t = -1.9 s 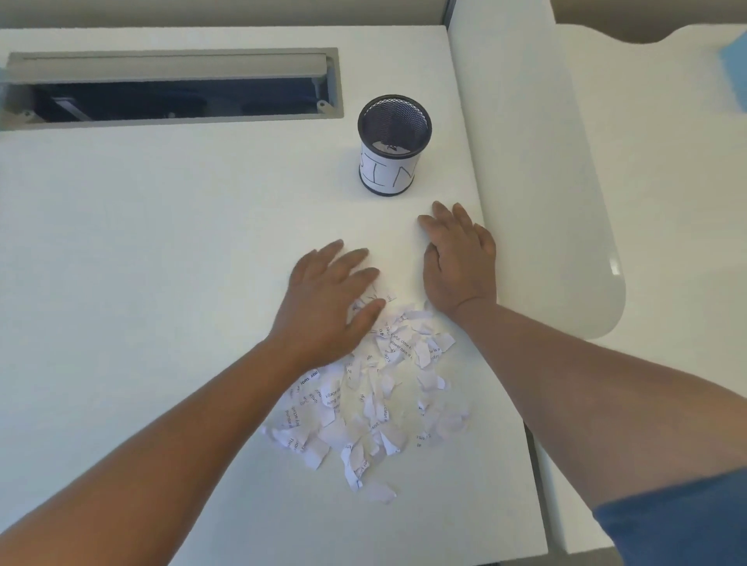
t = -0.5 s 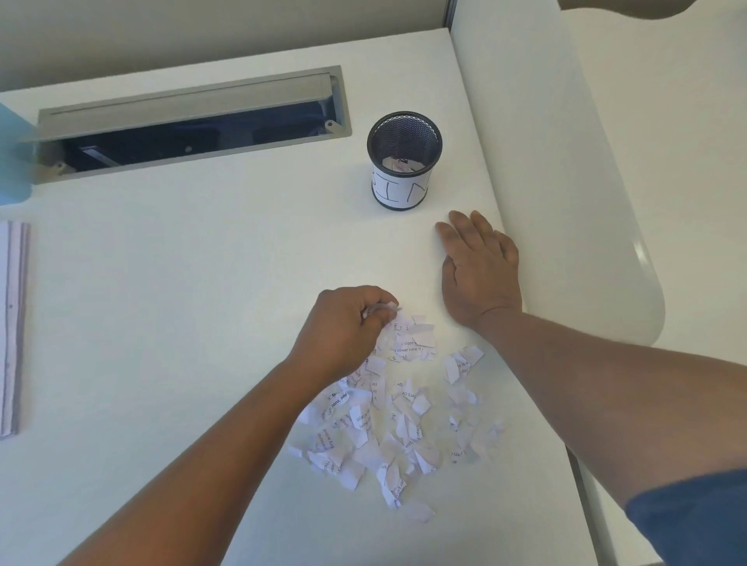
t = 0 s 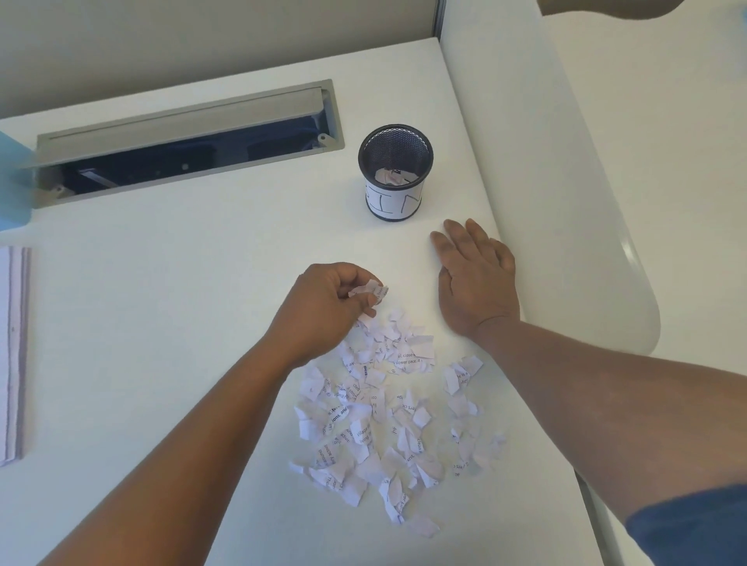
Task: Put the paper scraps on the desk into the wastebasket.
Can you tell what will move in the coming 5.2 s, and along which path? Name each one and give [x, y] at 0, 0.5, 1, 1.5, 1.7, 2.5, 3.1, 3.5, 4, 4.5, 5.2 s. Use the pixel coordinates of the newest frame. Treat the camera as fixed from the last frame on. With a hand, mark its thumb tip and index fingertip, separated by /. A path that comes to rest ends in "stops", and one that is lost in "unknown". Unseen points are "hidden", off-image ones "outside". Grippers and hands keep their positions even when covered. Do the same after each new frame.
bunch of torn paper scraps: [369, 291] [396, 124] [402, 130] hidden hidden hidden hidden hidden hidden hidden hidden
bunch of torn paper scraps: [397, 348] [397, 348] [397, 348] [397, 348] [397, 348] [392, 336] [368, 297] [368, 292] [377, 181] hidden hidden
left hand: [369, 295]/[378, 295] [396, 130]/[404, 131] [395, 126]/[411, 126] [373, 147]/[398, 110] [347, 185]/[377, 146] [392, 340]/[390, 326] [363, 302]/[368, 299] [361, 302]/[363, 297] [371, 191]/[373, 194] [387, 136]/[391, 129] [433, 343]/[414, 282]

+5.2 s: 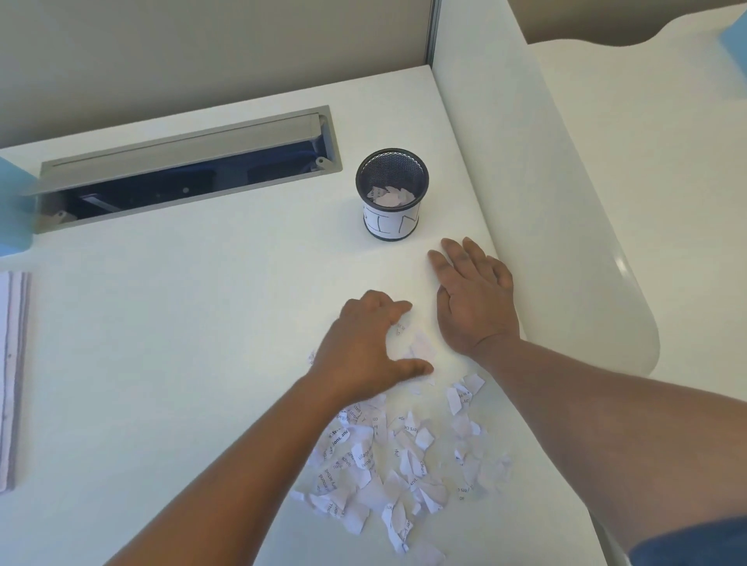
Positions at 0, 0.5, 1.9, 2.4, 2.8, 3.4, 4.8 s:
tiny paper scrap: hidden hidden [354, 262] [370, 271] [366, 276] [386, 232] hidden
left hand: [434, 362]/[413, 301] [411, 347]/[415, 342] [370, 262]/[365, 248] [384, 269]/[380, 268] [381, 273]/[379, 269] [379, 231]/[380, 235] [352, 380]/[357, 356]

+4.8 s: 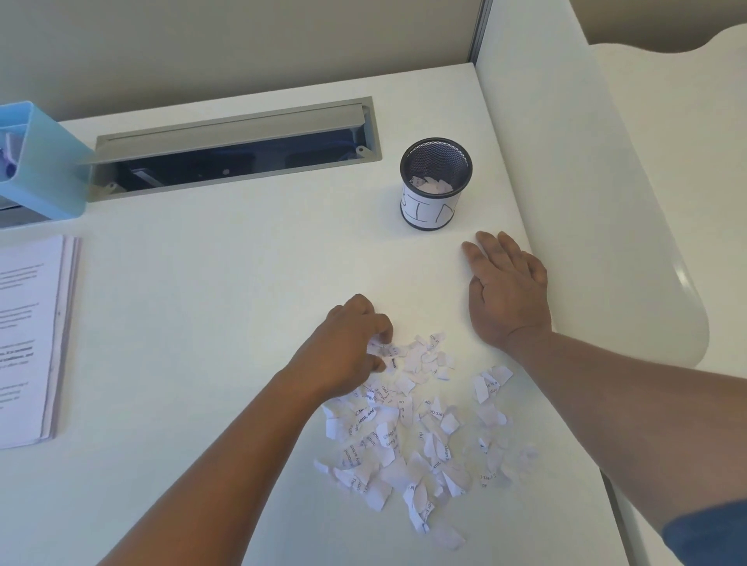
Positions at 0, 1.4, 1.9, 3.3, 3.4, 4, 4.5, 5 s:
bunch of torn paper scraps: [381, 350] [443, 151] hidden hidden hidden hidden hidden hidden
bunch of torn paper scraps: hidden [429, 351] [429, 351] [429, 351] [429, 351] [429, 351] [429, 357] [423, 308]
left hand: [381, 362]/[388, 338] [444, 156]/[442, 153] [413, 167]/[430, 158] [417, 153]/[430, 142] [411, 179]/[424, 166] [439, 389]/[445, 335] [422, 361]/[428, 362] [425, 312]/[427, 311]

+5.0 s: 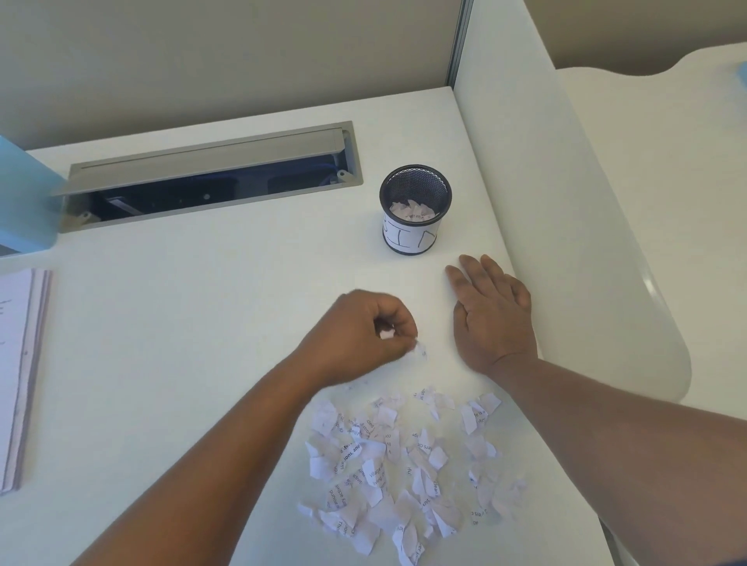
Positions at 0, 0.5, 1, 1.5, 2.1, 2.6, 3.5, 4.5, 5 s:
bunch of torn paper scraps: [405, 342] [422, 178] hidden hidden hidden hidden hidden hidden hidden
bunch of torn paper scraps: [326, 438] [326, 438] [326, 438] [326, 438] [347, 414] [341, 403] [351, 419] [407, 183] hidden
left hand: [409, 344]/[410, 343] [409, 182]/[417, 181] [374, 190]/[397, 181] [369, 372]/[360, 324] [348, 423]/[354, 406] [338, 394]/[361, 386] [352, 427]/[357, 405] [414, 187]/[415, 184] [369, 205]/[381, 197]

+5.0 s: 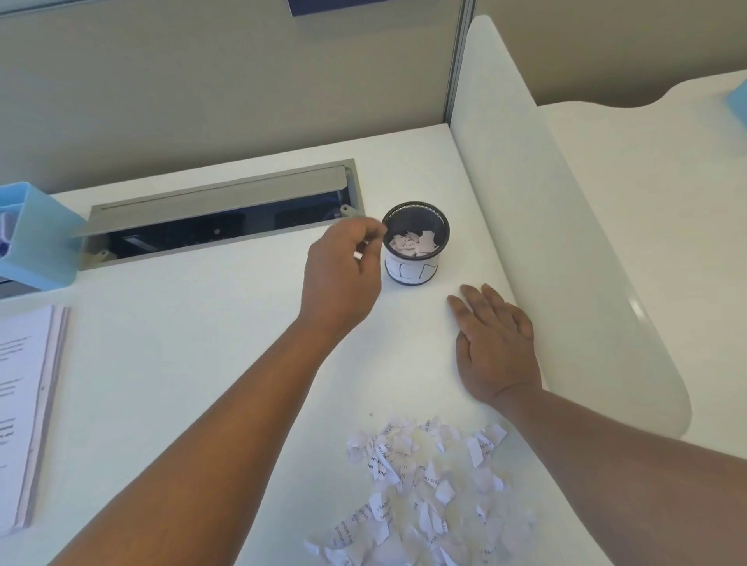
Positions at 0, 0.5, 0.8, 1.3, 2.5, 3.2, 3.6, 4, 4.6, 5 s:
bunch of torn paper scraps: [484, 443] [484, 443] [484, 443] [484, 443] [474, 445] [460, 440] [440, 344] [407, 219] hidden hidden
left hand: [370, 242]/[381, 234] [311, 398]/[318, 370] [320, 401]/[314, 365] [325, 401]/[314, 360] stops
right hand: [468, 334]/[456, 305] [467, 334]/[455, 302] [468, 334]/[456, 301] [474, 336]/[455, 325] [485, 476]/[472, 420] [479, 441]/[473, 458] [440, 344]/[436, 351] [423, 227]/[422, 238] [433, 283]/[409, 271] [416, 458]/[409, 404]

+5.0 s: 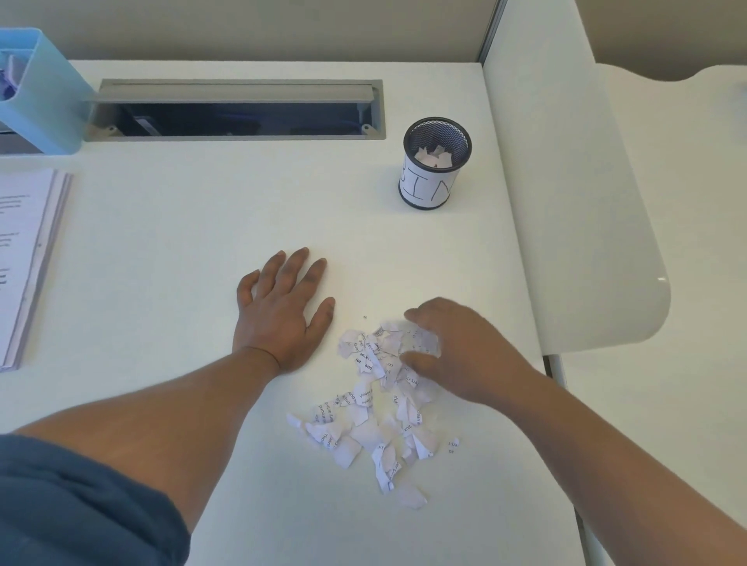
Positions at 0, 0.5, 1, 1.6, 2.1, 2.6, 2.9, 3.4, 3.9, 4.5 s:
bunch of torn paper scraps: [393, 343] [364, 354] [385, 336] [431, 212] [439, 141] hidden hidden hidden hidden hidden
bunch of torn paper scraps: hidden hidden hidden [374, 346] [374, 346] [374, 346] [374, 346] [364, 349] [381, 334] [428, 212]
right hand: [405, 350]/[404, 309] [377, 363]/[360, 344] [398, 328]/[386, 334] [437, 213]/[432, 212] [456, 139]/[453, 140] [464, 153]/[438, 125] [405, 283]/[390, 262] [374, 357]/[360, 344] [392, 327]/[381, 333] [429, 193]/[422, 196]

